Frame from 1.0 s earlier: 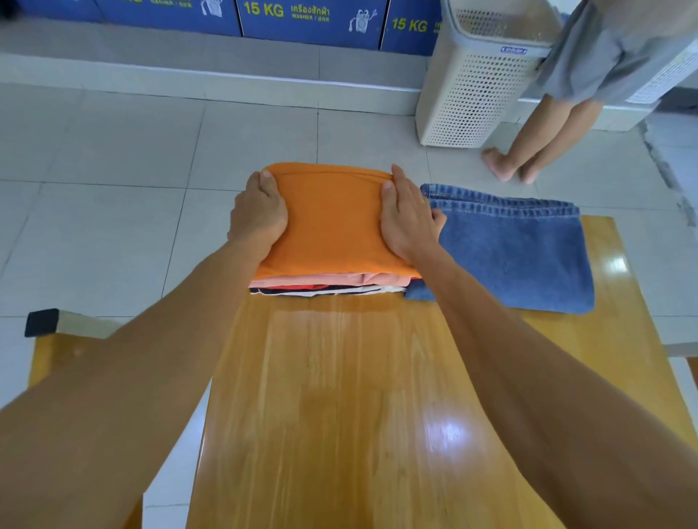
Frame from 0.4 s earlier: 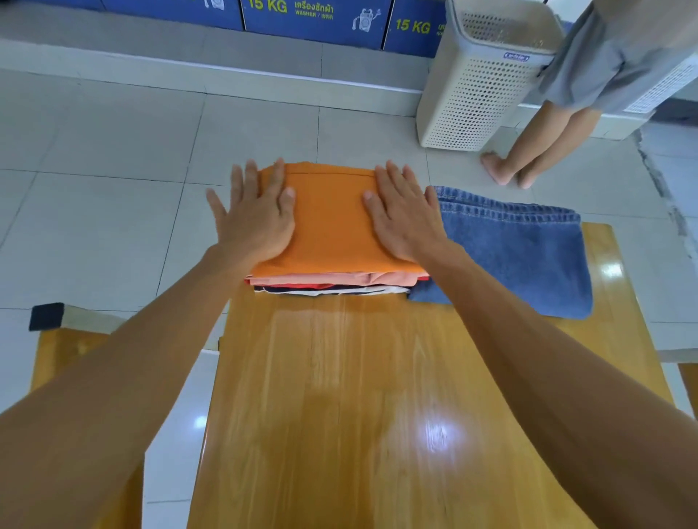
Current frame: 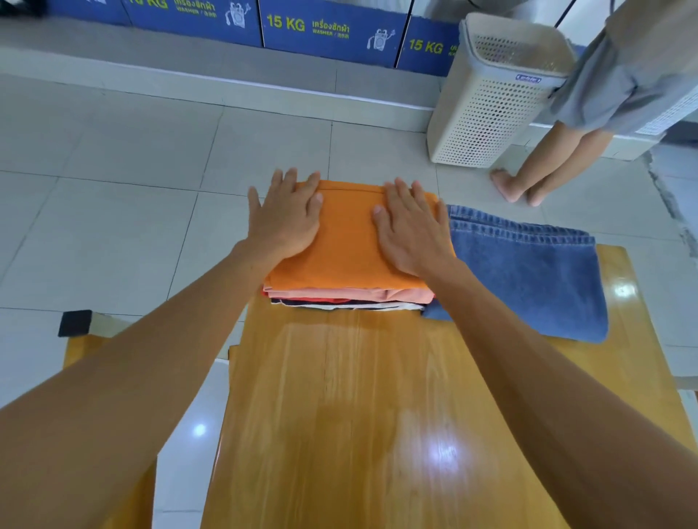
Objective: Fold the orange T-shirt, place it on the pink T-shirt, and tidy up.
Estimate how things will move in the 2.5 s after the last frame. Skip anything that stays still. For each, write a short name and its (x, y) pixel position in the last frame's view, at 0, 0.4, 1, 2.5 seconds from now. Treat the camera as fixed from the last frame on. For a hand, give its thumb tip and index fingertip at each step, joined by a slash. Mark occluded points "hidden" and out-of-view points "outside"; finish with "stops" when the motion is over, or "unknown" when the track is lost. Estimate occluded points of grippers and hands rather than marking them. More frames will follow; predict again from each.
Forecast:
folded orange T-shirt: (349, 236) (360, 234) stops
left hand: (316, 192)/(312, 172) (294, 174)/(286, 175) (271, 260)/(264, 255) (402, 254)/(369, 220)
right hand: (381, 205)/(391, 181) (327, 213)/(337, 183) (293, 212)/(291, 189) (446, 258)/(447, 267)

